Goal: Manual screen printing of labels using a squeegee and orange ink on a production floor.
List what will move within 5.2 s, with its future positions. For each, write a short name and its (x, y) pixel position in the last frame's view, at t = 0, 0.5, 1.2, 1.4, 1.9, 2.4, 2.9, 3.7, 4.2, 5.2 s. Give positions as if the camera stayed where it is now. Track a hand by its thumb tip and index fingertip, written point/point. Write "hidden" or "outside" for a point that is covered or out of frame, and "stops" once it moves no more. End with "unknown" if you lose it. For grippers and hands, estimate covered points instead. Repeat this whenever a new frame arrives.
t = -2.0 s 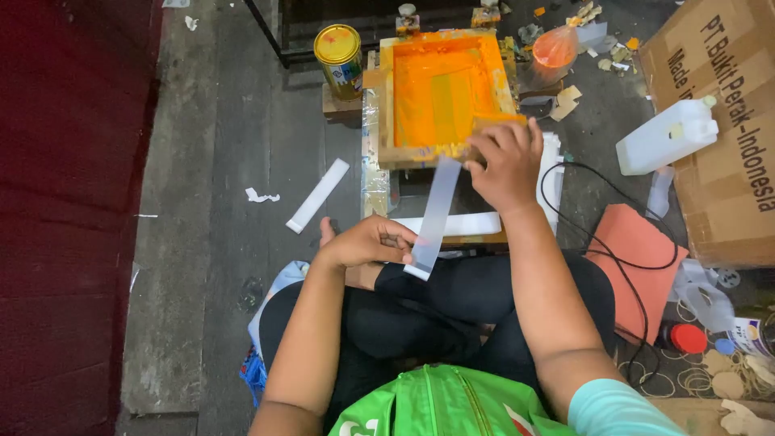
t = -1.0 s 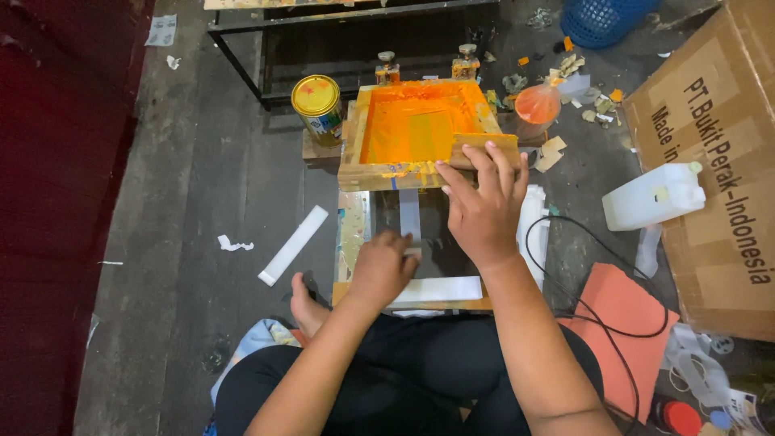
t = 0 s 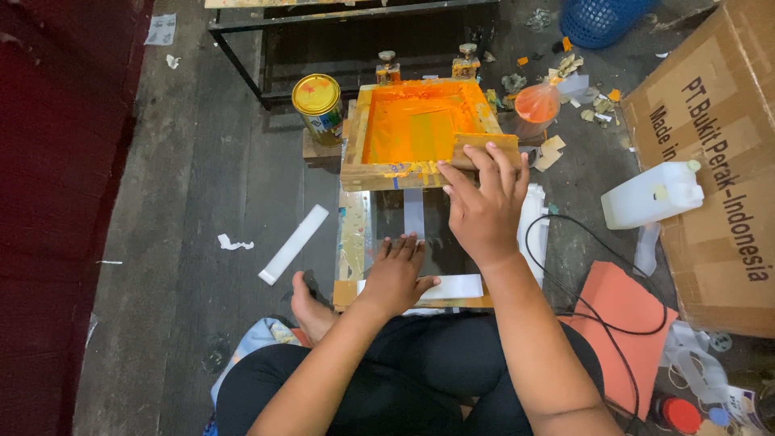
wooden printing screen with orange ink: (424, 128) (423, 130) (422, 129) (422, 130) (423, 135) (422, 158) (422, 164) (423, 169) (418, 173) (420, 165)
wooden squeegee: (486, 149) (484, 150) (483, 151) (484, 151) (483, 161) (471, 206) (463, 222) (470, 225) (436, 169) (437, 218)
translucent white label strip: (414, 216) (413, 217) (414, 216) (414, 216) (415, 231) (415, 231) hidden hidden hidden hidden
left hand: (439, 279)/(421, 245) (439, 279)/(423, 244) (439, 281)/(426, 247) (439, 282)/(426, 248) (421, 244)/(418, 210) (398, 236)/(385, 205) (399, 247)/(369, 202) (401, 256)/(371, 222) (391, 227)/(373, 199) (383, 243)/(371, 216)
right hand: (449, 183)/(440, 169) (448, 184)/(438, 170) (448, 184)/(437, 172) (448, 184)/(437, 171) (447, 194)/(446, 171) (447, 240)/(441, 194) (444, 249)/(436, 201) (461, 240)/(444, 207) (432, 177)/(415, 162) (433, 231)/(417, 218)

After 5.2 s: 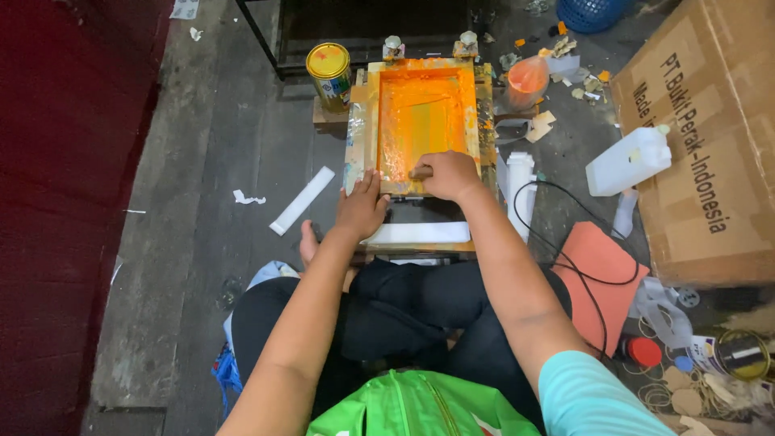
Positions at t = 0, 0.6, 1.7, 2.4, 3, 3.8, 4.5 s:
wooden squeegee: (436, 172) (435, 146) (429, 169) (430, 141) (425, 146) (429, 156) (426, 139)
left hand: (387, 196)/(376, 174) (383, 182)/(374, 162) (387, 205)/(373, 182) (386, 182)/(371, 163) (387, 166)/(373, 146) (389, 204)/(373, 182) (389, 155)/(373, 137)
right hand: (431, 182)/(418, 173) (438, 154)/(423, 147) (429, 173)/(422, 170) (434, 146)/(424, 141) (425, 157)/(415, 138) (427, 161)/(427, 168) (428, 149)/(418, 131)

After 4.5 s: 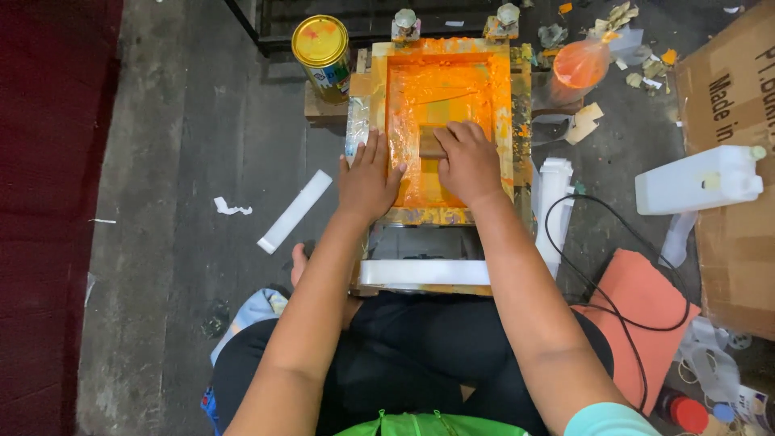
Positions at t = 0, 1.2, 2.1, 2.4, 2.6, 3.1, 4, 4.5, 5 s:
wooden squeegee: (447, 143) (449, 141) (443, 157) (445, 173) (446, 164) (449, 137) (444, 187) (450, 133) (446, 154)
left hand: (401, 164)/(382, 137) (401, 198)/(378, 169) (403, 190)/(382, 159) (404, 217)/(381, 186) (404, 220)/(381, 189) (400, 185)/(376, 156) (402, 223)/(381, 190) (404, 177)/(384, 146) (398, 191)/(384, 160)
right hand: (448, 156)/(437, 132) (449, 154)/(438, 134) (442, 167)/(433, 147) (439, 178)/(433, 168) (433, 175)/(432, 165) (449, 150)/(436, 124) (444, 194)/(436, 187) (455, 148)/(438, 122) (449, 167)/(436, 144)

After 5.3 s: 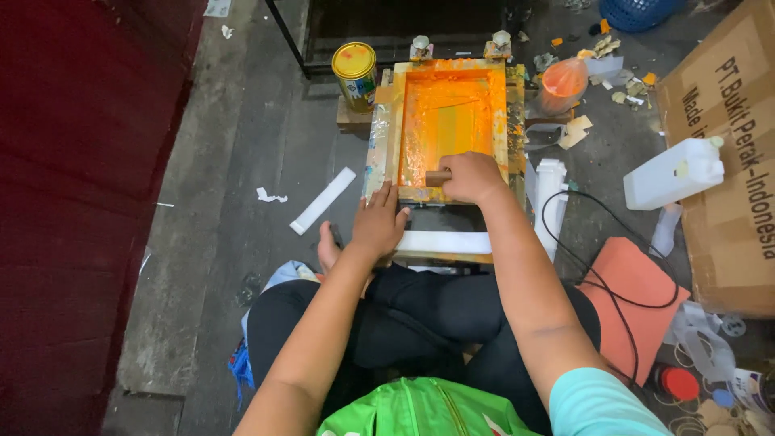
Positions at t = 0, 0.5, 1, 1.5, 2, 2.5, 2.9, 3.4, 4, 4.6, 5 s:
wooden squeegee: (451, 178) (453, 149) (446, 159) (449, 180) (451, 139) (443, 158) (445, 181) (449, 149) (447, 153) (445, 172) (451, 147)
left hand: (407, 210)/(395, 185) (409, 191)/(392, 164) (407, 179)/(391, 156) (412, 224)/(394, 198) (414, 179)/(393, 157) (412, 179)/(392, 157) (411, 222)/(393, 194) (410, 189)/(390, 167) (410, 172)/(391, 149) (413, 214)/(392, 191) (411, 182)/(390, 161)
right hand: (458, 182)/(448, 180) (459, 155)/(448, 151) (453, 169)/(440, 151) (460, 185)/(460, 186) (461, 147)/(449, 137) (452, 168)/(437, 152) (458, 188)/(444, 183) (460, 157)/(446, 148) (455, 163)/(441, 145) (456, 179)/(454, 180) (463, 155)/(450, 147)

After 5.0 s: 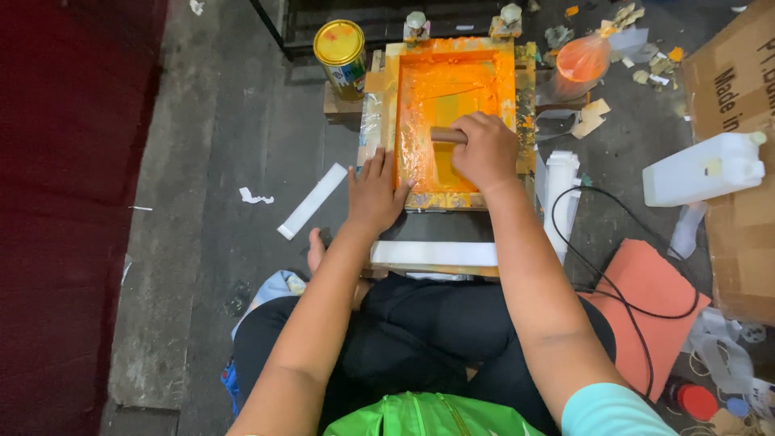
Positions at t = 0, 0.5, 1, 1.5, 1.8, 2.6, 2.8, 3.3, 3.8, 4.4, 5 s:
wooden squeegee: (457, 137) (456, 152) (457, 165) (464, 131) (457, 143) (463, 146) (464, 135) (455, 147) (457, 173) (460, 130) (459, 158)
left hand: (413, 177)/(390, 153) (415, 184)/(392, 155) (420, 223)/(394, 191) (419, 171)/(394, 145) (418, 162)/(394, 134) (420, 203)/(396, 173) (418, 183)/(394, 154) (417, 166)/(394, 138) (418, 215)/(394, 185) (417, 171)/(394, 147) (419, 194)/(397, 163)
right hand: (471, 145)/(456, 136) (462, 163)/(448, 141) (462, 169)/(469, 175) (474, 142)/(457, 126) (466, 153)/(450, 131) (469, 153)/(460, 147) (471, 145)/(456, 130) (462, 158)/(445, 137) (469, 178)/(466, 180) (469, 143)/(451, 124) (467, 167)/(451, 150)

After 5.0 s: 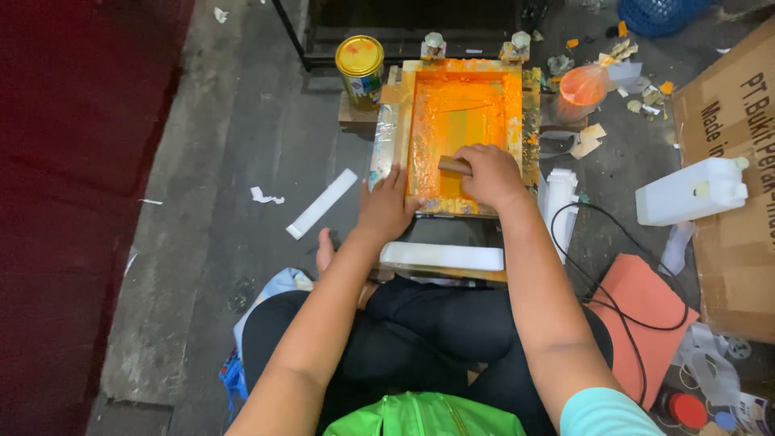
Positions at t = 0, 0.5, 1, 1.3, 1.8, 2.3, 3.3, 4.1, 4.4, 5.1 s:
wooden squeegee: (464, 167) (461, 172) (465, 148) (463, 155) (457, 179) (466, 145) (467, 194) (510, 188) (511, 192) (510, 177)
left hand: (424, 199)/(403, 169) (424, 217)/(400, 189) (428, 169)/(407, 143) (425, 179)/(406, 152) (421, 214)/(400, 188) (425, 177)/(403, 152) (418, 220)/(407, 198) (416, 217)/(400, 197) (415, 219)/(401, 197) (414, 215)/(401, 188)
right hand: (471, 175)/(456, 159) (470, 177)/(468, 185) (473, 160)/(460, 140) (471, 167)/(457, 146) (468, 186)/(464, 189) (479, 156)/(461, 139) (470, 198)/(461, 194) (501, 206)/(494, 180) (484, 213)/(494, 177) (481, 207)/(484, 182)

